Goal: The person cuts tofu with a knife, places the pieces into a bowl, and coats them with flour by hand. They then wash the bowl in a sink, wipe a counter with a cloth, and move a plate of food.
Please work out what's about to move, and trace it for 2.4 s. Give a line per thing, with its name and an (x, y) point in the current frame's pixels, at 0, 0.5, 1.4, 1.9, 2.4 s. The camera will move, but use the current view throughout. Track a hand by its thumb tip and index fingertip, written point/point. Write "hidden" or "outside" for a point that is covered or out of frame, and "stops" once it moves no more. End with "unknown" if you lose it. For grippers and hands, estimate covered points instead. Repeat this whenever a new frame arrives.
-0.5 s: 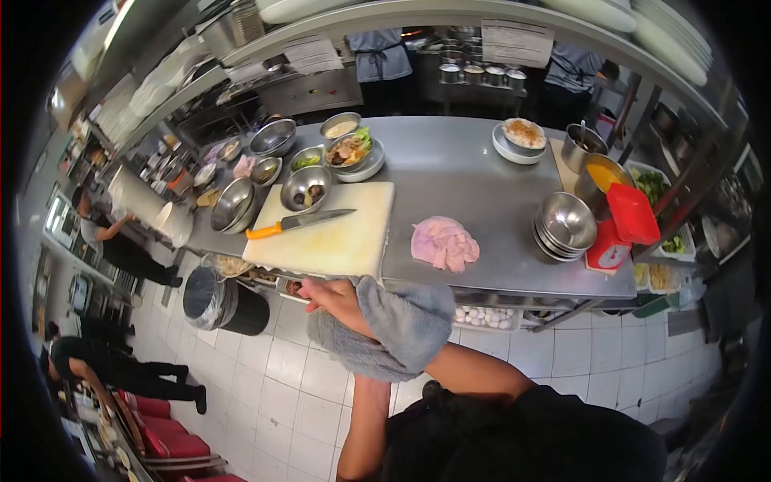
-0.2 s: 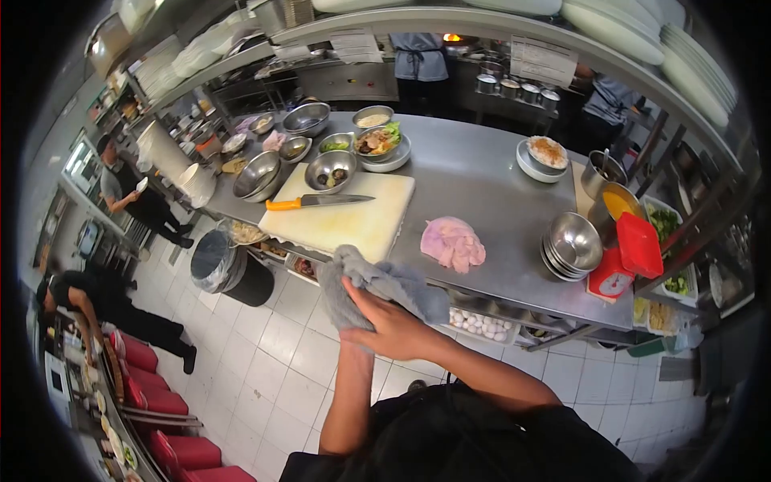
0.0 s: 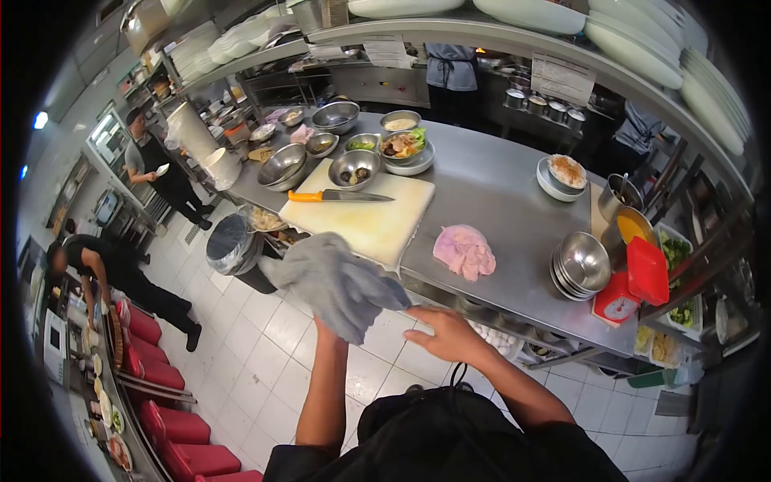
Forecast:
gray towel: (335, 284) (405, 294) (414, 359) (477, 250) outside
left hand: (345, 278)/(363, 273) (406, 295)/(391, 277) (483, 267)/(477, 254) (455, 267)/(460, 261) (292, 371)/(293, 371)
right hand: (407, 339)/(406, 311) (469, 310)/(457, 290) (429, 381)/(427, 344) (508, 261)/(521, 233) unknown

